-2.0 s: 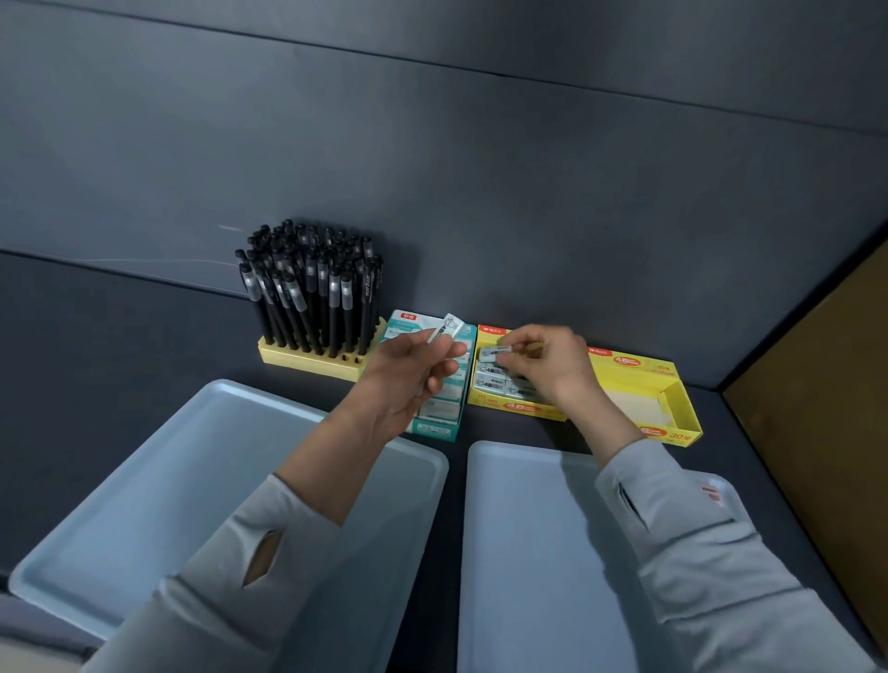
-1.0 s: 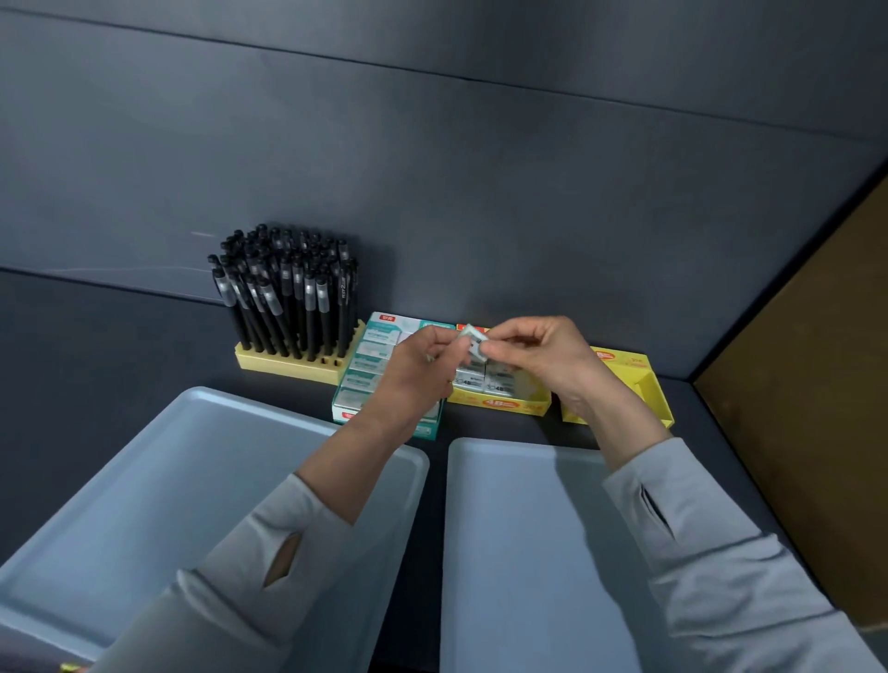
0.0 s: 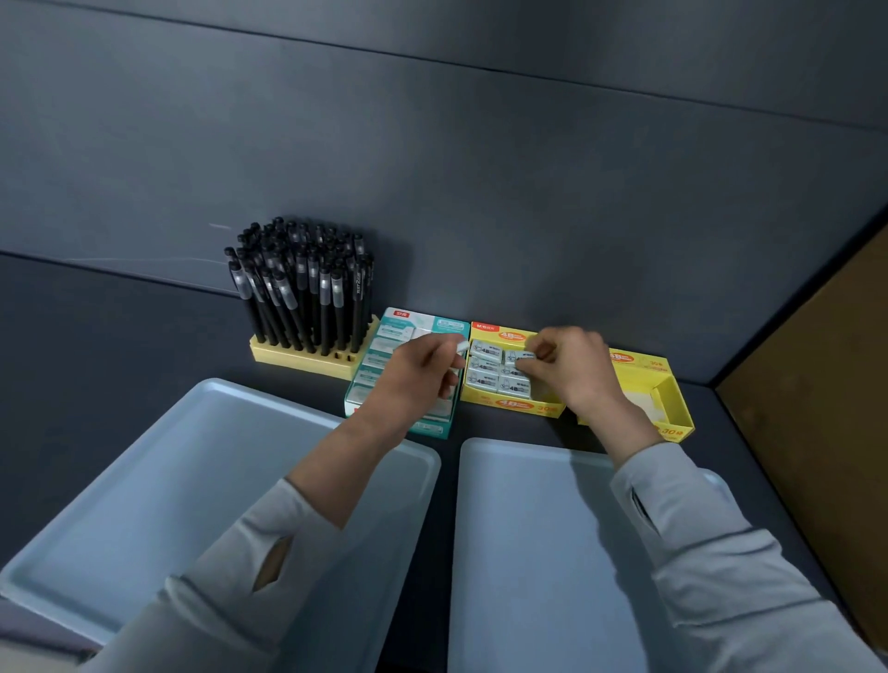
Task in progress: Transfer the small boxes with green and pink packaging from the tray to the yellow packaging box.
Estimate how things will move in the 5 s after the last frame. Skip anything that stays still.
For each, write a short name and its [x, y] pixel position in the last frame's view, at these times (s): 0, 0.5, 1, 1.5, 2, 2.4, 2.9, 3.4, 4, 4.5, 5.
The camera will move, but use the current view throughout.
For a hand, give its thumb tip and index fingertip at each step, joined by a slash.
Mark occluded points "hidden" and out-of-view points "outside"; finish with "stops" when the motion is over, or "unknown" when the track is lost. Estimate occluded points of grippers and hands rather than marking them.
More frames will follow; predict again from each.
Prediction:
small green eraser box: [461, 347] [449, 347] [481, 337] [482, 365] stops
small pink eraser box: hidden hidden hidden hidden hidden hidden hidden hidden [676, 585] [679, 560] [687, 540]
small pink eraser box: hidden hidden hidden hidden hidden hidden hidden hidden hidden [626, 596] [652, 578]
bunch of small pink eraser boxes: hidden hidden hidden hidden hidden hidden [748, 595] [707, 565] hidden hidden hidden
left hand: [451, 340]/[466, 358] [454, 355]/[448, 337] [471, 366]/[460, 340] [459, 395]/[462, 394] [461, 393]/[464, 396] [470, 407]/[475, 384] outside/[719, 570] outside/[695, 597] [643, 595]/[595, 526] [590, 593]/[592, 555] [581, 516]/[601, 501]
right hand: [519, 362]/[529, 351] [495, 359]/[497, 345] [488, 338]/[488, 333] [489, 375]/[489, 364] [491, 367]/[483, 361] [580, 414]/[562, 404] [798, 581]/[749, 544] [743, 582]/[691, 551] [645, 572]/[643, 553] [647, 592]/[662, 582] [668, 519]/[665, 519]

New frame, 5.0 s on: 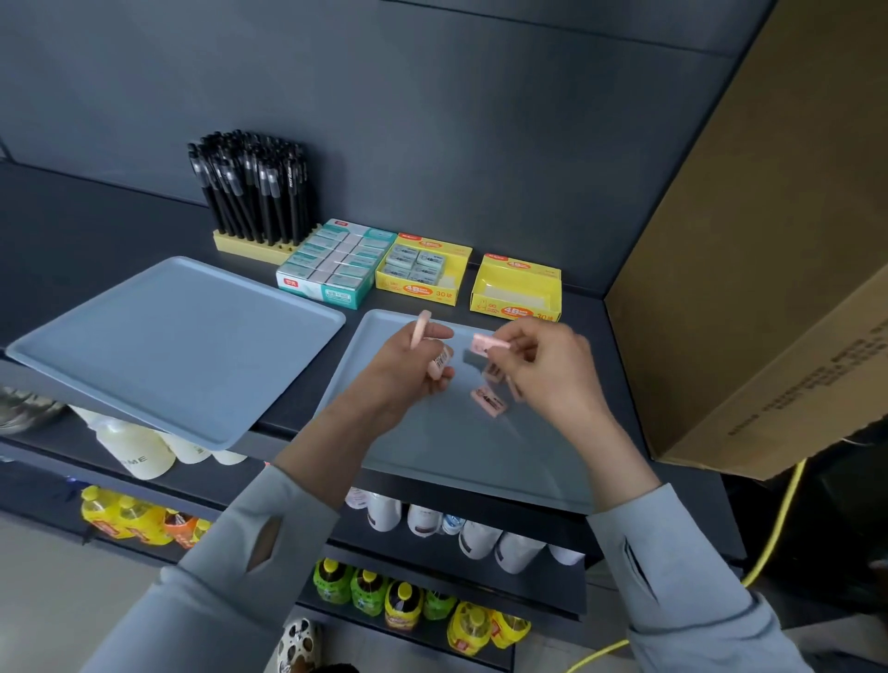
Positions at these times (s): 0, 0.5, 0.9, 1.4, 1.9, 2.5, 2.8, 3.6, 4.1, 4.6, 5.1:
small pink eraser box: [488, 344] [504, 269] [489, 275] [482, 275] [479, 286] stops
small pink eraser box: [420, 329] [421, 266] [423, 248] [437, 245] [499, 259] [481, 279] [481, 281] hidden hidden hidden [482, 281]
small pink eraser box: hidden hidden hidden hidden hidden [446, 261] [456, 261] [482, 277] stops
small pink eraser box: hidden hidden hidden hidden hidden [432, 256] [442, 255] [429, 252] [443, 256] [460, 269] [518, 271]
small pink eraser box: hidden hidden hidden hidden hidden [421, 261] [428, 262] [421, 262] [426, 264] [431, 269] [444, 262]
left hand: [435, 347]/[451, 338] [422, 255]/[438, 253] [428, 240]/[441, 239] [446, 251]/[454, 249] [442, 259]/[457, 248] [452, 272]/[450, 247] [462, 276]/[452, 256] [441, 265]/[444, 254] [448, 263]/[448, 260] [450, 270]/[452, 271] [447, 268]/[455, 252]
right hand: [497, 349]/[492, 346] [514, 270]/[512, 264] [498, 281]/[496, 274] [502, 274]/[491, 274] [509, 258]/[509, 251] [485, 296]/[490, 286] [487, 295]/[486, 283] [491, 291]/[491, 283] [478, 297]/[482, 288] [478, 254]/[475, 264] [520, 280]/[518, 269]

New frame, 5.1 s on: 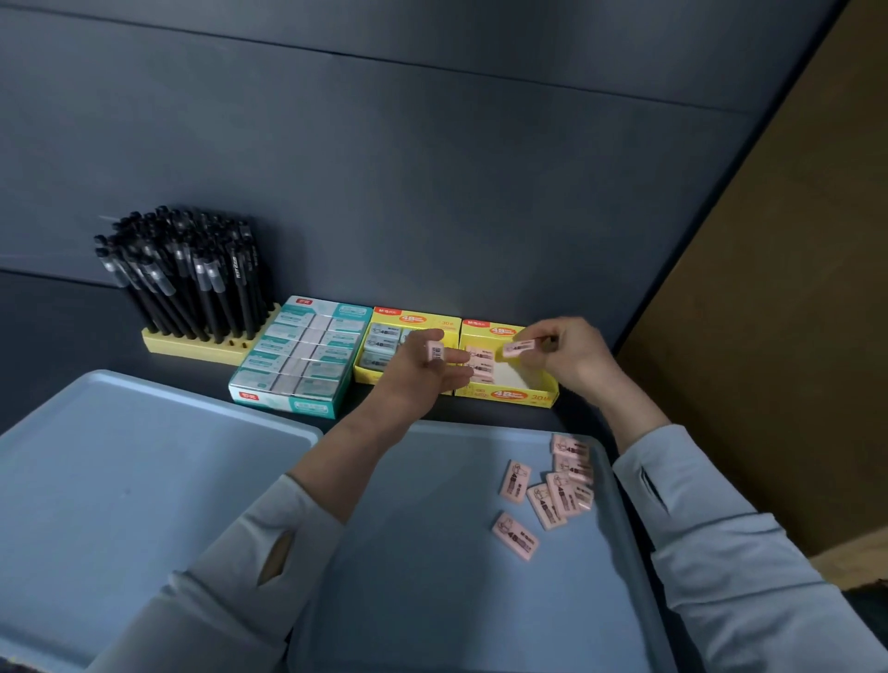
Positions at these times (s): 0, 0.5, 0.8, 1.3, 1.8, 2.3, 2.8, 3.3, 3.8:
small pink eraser box: [519, 348] [504, 362] hidden hidden hidden hidden [508, 362] stops
small pink eraser box: [436, 351] [446, 344] [459, 358] [486, 360] [531, 354] [508, 372] stops
bunch of small pink eraser boxes: [555, 488] [555, 488] [555, 488] [555, 488] [555, 488] [555, 488] [555, 488] [551, 495] [504, 467]
left hand: [440, 358]/[447, 336] [447, 348]/[460, 343] [453, 360]/[457, 348] [482, 366]/[479, 345] [487, 374]/[484, 358] [458, 393]/[463, 386] [511, 442]/[494, 406] [554, 523]/[516, 481] [492, 457]/[471, 427]
right hand: [522, 356]/[517, 342] [512, 367]/[506, 353] [518, 363]/[499, 355] [497, 349]/[491, 347] [536, 363]/[533, 345] [514, 379]/[513, 367] [546, 390]/[539, 384] [560, 472]/[558, 445] [507, 501]/[509, 464]

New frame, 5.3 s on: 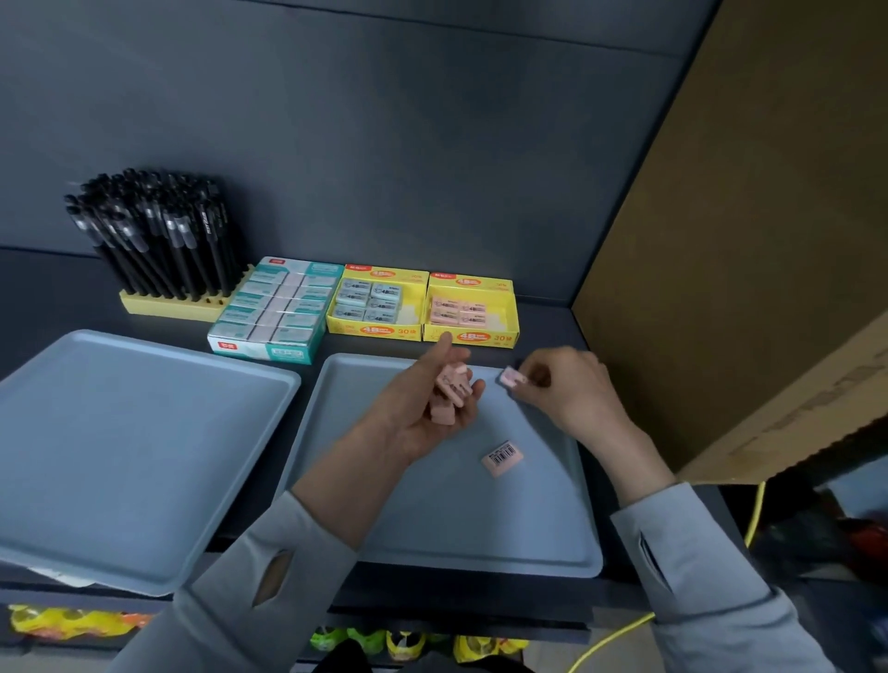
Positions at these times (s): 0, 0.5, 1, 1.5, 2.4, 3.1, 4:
bunch of small pink eraser boxes: [451, 391] [434, 377] [392, 359] [377, 315] [391, 311] [420, 309] [390, 318]
small pink eraser box: [502, 457] [498, 457] [495, 327] [500, 281] [469, 322] hidden hidden
left hand: [457, 336]/[472, 359] [437, 329]/[449, 346] [408, 310]/[410, 323] [382, 262]/[388, 281] [388, 267]/[406, 282] [427, 287]/[435, 263] [399, 281]/[404, 280]
right hand: [507, 385]/[520, 380] [498, 467]/[489, 442] [505, 323]/[491, 323] [506, 282]/[504, 275] [475, 333]/[472, 324] [440, 287]/[441, 281] [450, 306]/[448, 299]

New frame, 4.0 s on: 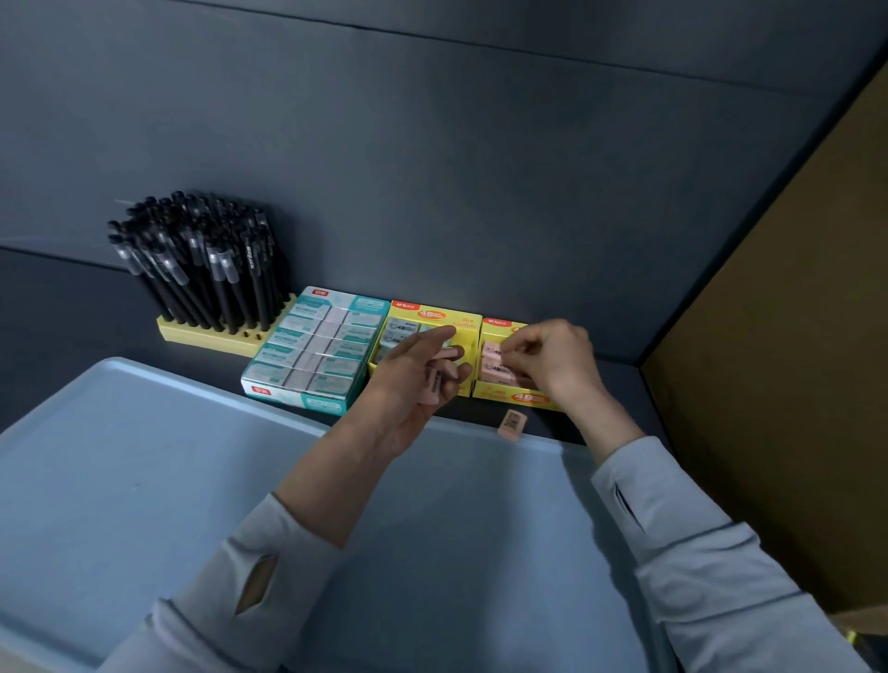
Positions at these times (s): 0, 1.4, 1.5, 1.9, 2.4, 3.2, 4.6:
bunch of small pink eraser boxes: [440, 377] [440, 376] [441, 376] [441, 375] [458, 376] [453, 375] [448, 372]
small pink eraser box: [512, 425] [546, 359] [528, 358] [528, 361] [519, 360] hidden hidden
left hand: [453, 336]/[458, 332] [421, 316]/[450, 352] [424, 316]/[453, 353] [430, 329]/[455, 346] [449, 334]/[467, 350] [464, 367]/[466, 347] [460, 363]/[457, 352]
right hand: [504, 358]/[502, 351] [554, 347]/[535, 339] [542, 357]/[526, 338] [535, 372]/[526, 356] [519, 362]/[521, 355] [520, 352]/[517, 322] [484, 328]/[484, 349]

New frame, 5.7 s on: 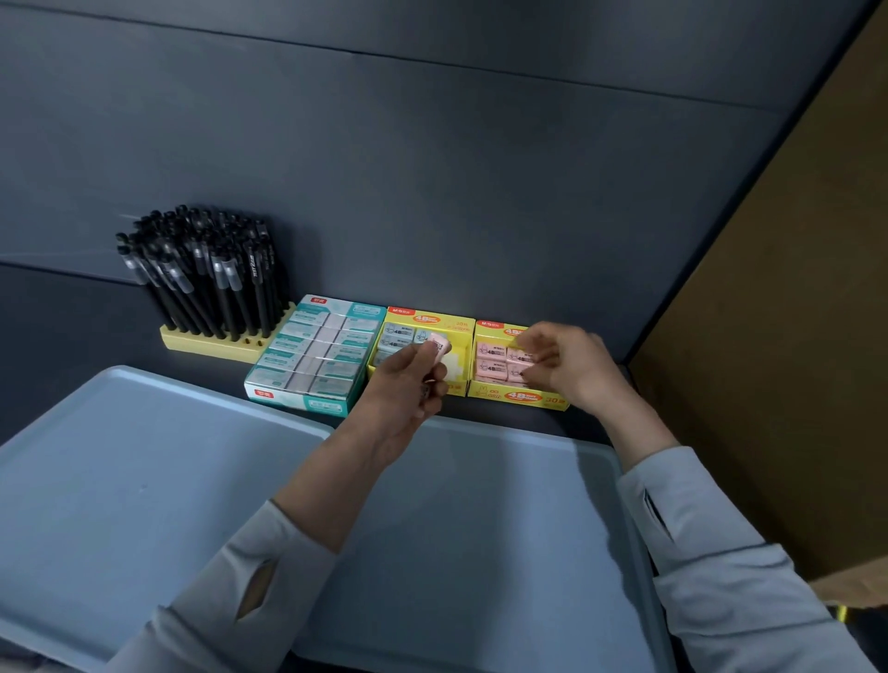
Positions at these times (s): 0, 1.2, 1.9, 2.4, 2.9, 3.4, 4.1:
bunch of small pink eraser boxes: [434, 361] [443, 391] [442, 395] [448, 378] [449, 380] [497, 355] [515, 345]
small pink eraser box: [437, 344] [510, 351] [514, 367] [516, 365] [488, 370] hidden hidden
left hand: [434, 344]/[448, 353] [439, 413]/[462, 357] [439, 417]/[466, 373] [464, 395]/[450, 365] [444, 374]/[445, 369] [499, 353]/[484, 345] [502, 342]/[503, 347]
right hand: [526, 380]/[518, 352] [522, 368]/[517, 347] [507, 376]/[512, 357] [508, 386]/[513, 362] [493, 382]/[483, 367] [504, 355]/[500, 351] [524, 359]/[523, 348]

